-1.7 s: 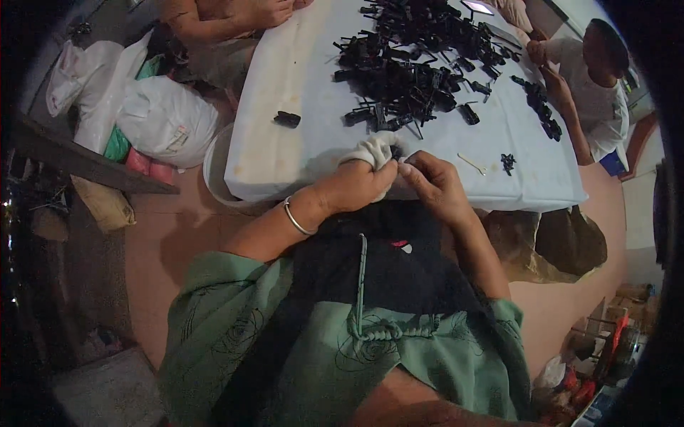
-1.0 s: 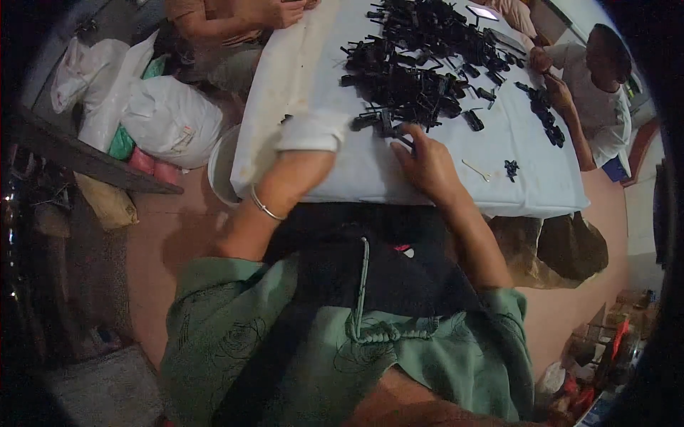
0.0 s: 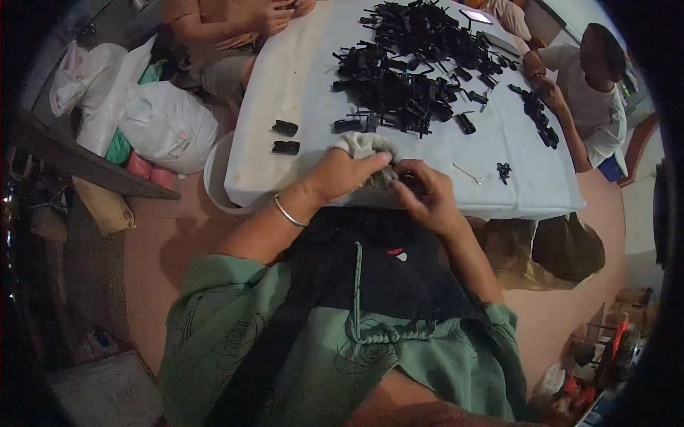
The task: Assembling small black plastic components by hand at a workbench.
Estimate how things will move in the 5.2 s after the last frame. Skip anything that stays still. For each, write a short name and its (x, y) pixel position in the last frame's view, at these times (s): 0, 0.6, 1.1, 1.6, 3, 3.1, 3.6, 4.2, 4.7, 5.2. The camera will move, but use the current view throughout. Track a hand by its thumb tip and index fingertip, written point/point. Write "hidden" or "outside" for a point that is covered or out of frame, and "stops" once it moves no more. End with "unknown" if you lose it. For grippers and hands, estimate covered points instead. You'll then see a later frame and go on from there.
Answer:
black plastic component: (397, 174) (402, 153) (393, 157) (394, 160) (352, 156) (340, 152) (289, 139) stops
black plastic component: (370, 122) (370, 122) (370, 122) (370, 122) (370, 122) (367, 128) (377, 149) (364, 154) (374, 162) (380, 164)
left hand: (385, 157)/(392, 151) (395, 158)/(401, 147) (393, 168)/(396, 148) (393, 172)/(391, 148) (346, 164)/(353, 148) (321, 152)/(332, 139) (356, 168)/(368, 146) (373, 164)/(377, 155) (384, 175)/(387, 156) (380, 177)/(383, 162)
right hand: (397, 182)/(398, 170) (391, 179)/(401, 164) (402, 164)/(403, 179) (398, 165)/(392, 178) (363, 163)/(370, 172) (359, 154)/(372, 153) (401, 154)/(402, 157) (402, 168)/(403, 163) (387, 160)/(394, 167) (384, 165)/(376, 183)

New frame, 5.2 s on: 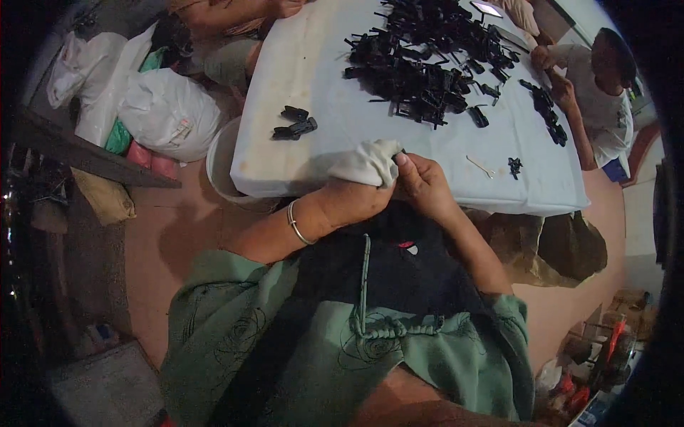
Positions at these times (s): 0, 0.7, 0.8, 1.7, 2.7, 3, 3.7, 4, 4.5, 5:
small metal trimming blade: hidden (399, 164) (406, 163) hidden hidden (423, 166) hidden hidden hidden hidden
black plastic component: (400, 156) (385, 138) (396, 150) (395, 156) (325, 127) stops
black plastic component: hidden hidden hidden hidden (397, 138) (409, 151) (410, 153) (410, 158) (406, 154) (400, 152)
left hand: (395, 168)/(399, 153) (392, 154)/(390, 138) (397, 163)/(398, 145) (393, 171)/(397, 152) (383, 138)/(392, 137) (403, 157)/(408, 142) (407, 169)/(410, 149) (401, 171)/(402, 151) (398, 166)/(401, 147) (395, 166)/(395, 145)
right hand: (399, 156)/(389, 173) (412, 172)/(409, 163) (412, 168)/(410, 162) (399, 168)/(398, 183) (406, 173)/(407, 167) (410, 163)/(418, 164) (414, 162)/(412, 175) (407, 161)/(399, 177) (419, 155)/(417, 170) (406, 158)/(404, 174)

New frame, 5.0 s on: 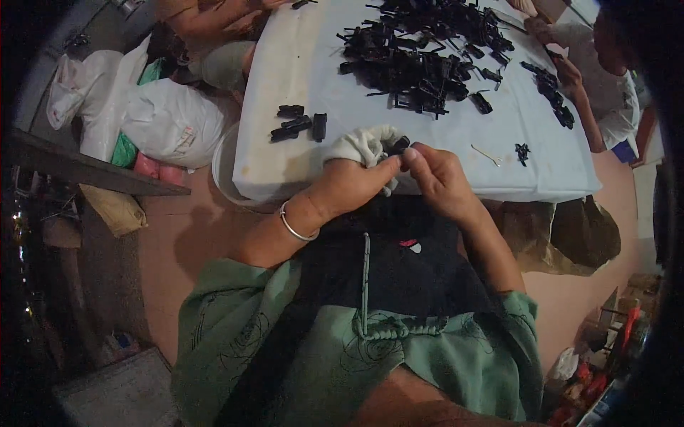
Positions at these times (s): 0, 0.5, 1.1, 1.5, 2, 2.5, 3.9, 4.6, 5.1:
black plastic component: (399, 146) (392, 135) (401, 143) (401, 148) (355, 117) (314, 94) stops
left hand: (397, 161)/(396, 138) (396, 152)/(394, 130) (400, 159)/(403, 136) (396, 158)/(403, 135) (323, 113)/(324, 107) (386, 122)/(387, 115) (408, 158)/(412, 132) (408, 154)/(411, 134) (404, 161)/(408, 132)
right hand: (407, 151)/(407, 167) (408, 152)/(403, 156) (412, 154)/(413, 167) (401, 156)/(404, 170) (435, 133)/(438, 128) (453, 122)/(451, 119) (412, 150)/(408, 167) (421, 154)/(421, 159) (407, 157)/(409, 173)

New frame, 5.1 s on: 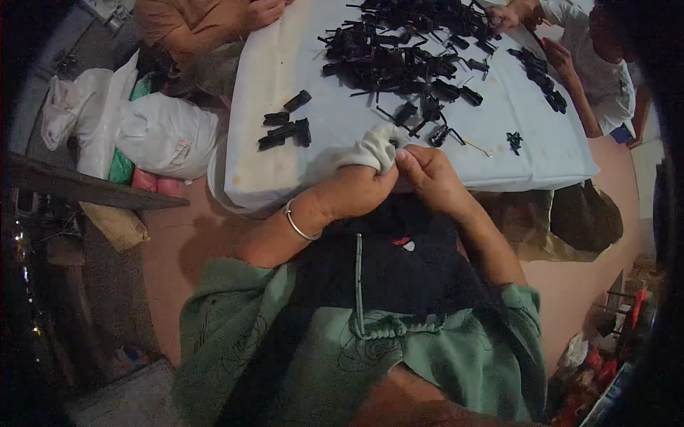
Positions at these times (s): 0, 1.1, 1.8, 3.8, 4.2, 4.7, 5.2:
black plastic component: (392, 145) (299, 123) stops
black plastic component: (404, 113) (402, 138) (392, 137) (302, 104) stops
black plastic component: hidden hidden hidden (439, 123) (413, 162) (395, 151) (399, 144)
left hand: (391, 160)/(394, 131) (404, 149)/(407, 132) (394, 148)/(390, 125) (391, 133)/(396, 120) (406, 157)/(415, 151) (398, 163)/(402, 142) (398, 156)/(397, 134)
right hand: (395, 156)/(399, 172) (408, 151)/(416, 148) (400, 147)/(392, 154) (444, 137)/(443, 128) (417, 152)/(413, 146) (405, 146)/(416, 153) (401, 150)/(398, 167)

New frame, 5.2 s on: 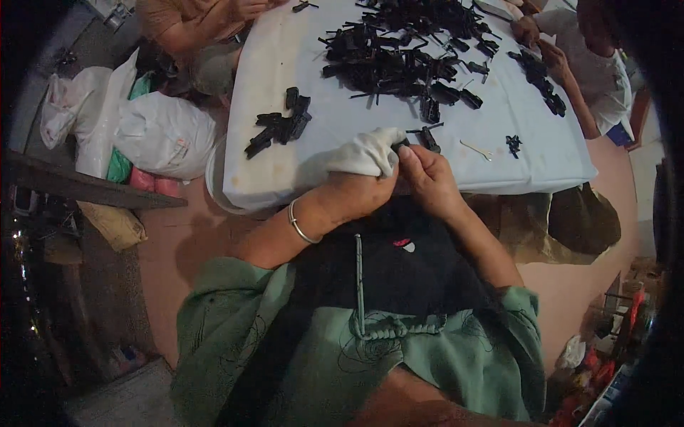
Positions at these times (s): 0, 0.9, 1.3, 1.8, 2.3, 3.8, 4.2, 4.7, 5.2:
black plastic component: (400, 146) (394, 145) (386, 141) (331, 127) stops
black plastic component: (429, 140) (429, 140) (429, 140) (404, 154) (407, 154) (393, 145) (407, 152) stops
left hand: (398, 159)/(398, 137) (395, 160)/(398, 137) (375, 154)/(385, 134) (391, 146)/(398, 147) (410, 168)/(412, 151) (387, 152)/(396, 147) (399, 167)/(407, 143) (400, 168)/(411, 144) (400, 166)/(405, 141)
right hand: (401, 152)/(398, 169) (405, 159)/(409, 171) (402, 160)/(405, 170) (430, 159)/(426, 139) (413, 147)/(422, 152) (418, 179)/(421, 176) (412, 172)/(416, 172) (412, 163)/(418, 170) (411, 160)/(418, 172)

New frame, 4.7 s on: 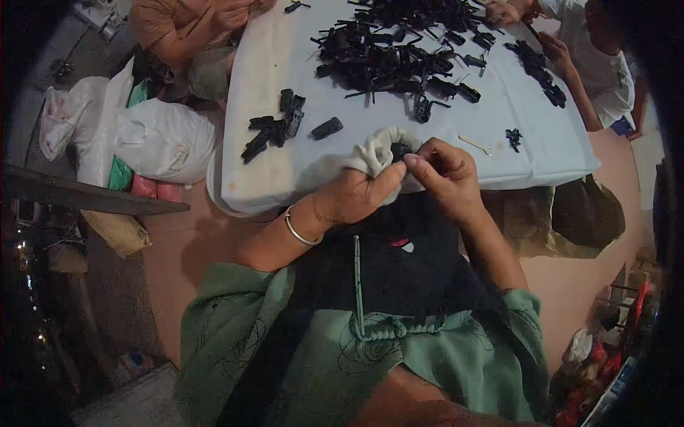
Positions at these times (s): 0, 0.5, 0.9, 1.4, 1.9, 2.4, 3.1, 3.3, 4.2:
black plastic component: (400, 151) (404, 148) (399, 149) (350, 132) (310, 120) stops
black plastic component: (421, 109) (421, 109) (421, 109) (428, 114) (442, 122) (409, 132) (405, 142) (405, 143) (407, 147)
left hand: (397, 167)/(408, 142) (397, 165)/(402, 139) (396, 167)/(406, 146) (308, 117)/(315, 104) (396, 125)/(399, 108) (409, 148)/(414, 130) (401, 154)/(402, 139) (400, 154)/(401, 133) (402, 164)/(407, 139)
right hand: (409, 161)/(416, 168) (408, 158)/(416, 170) (401, 162)/(408, 172) (425, 125)/(439, 118) (441, 130)/(452, 121) (420, 159)/(428, 144) (410, 151)/(411, 165) (406, 149)/(401, 166) (409, 158)/(416, 160)

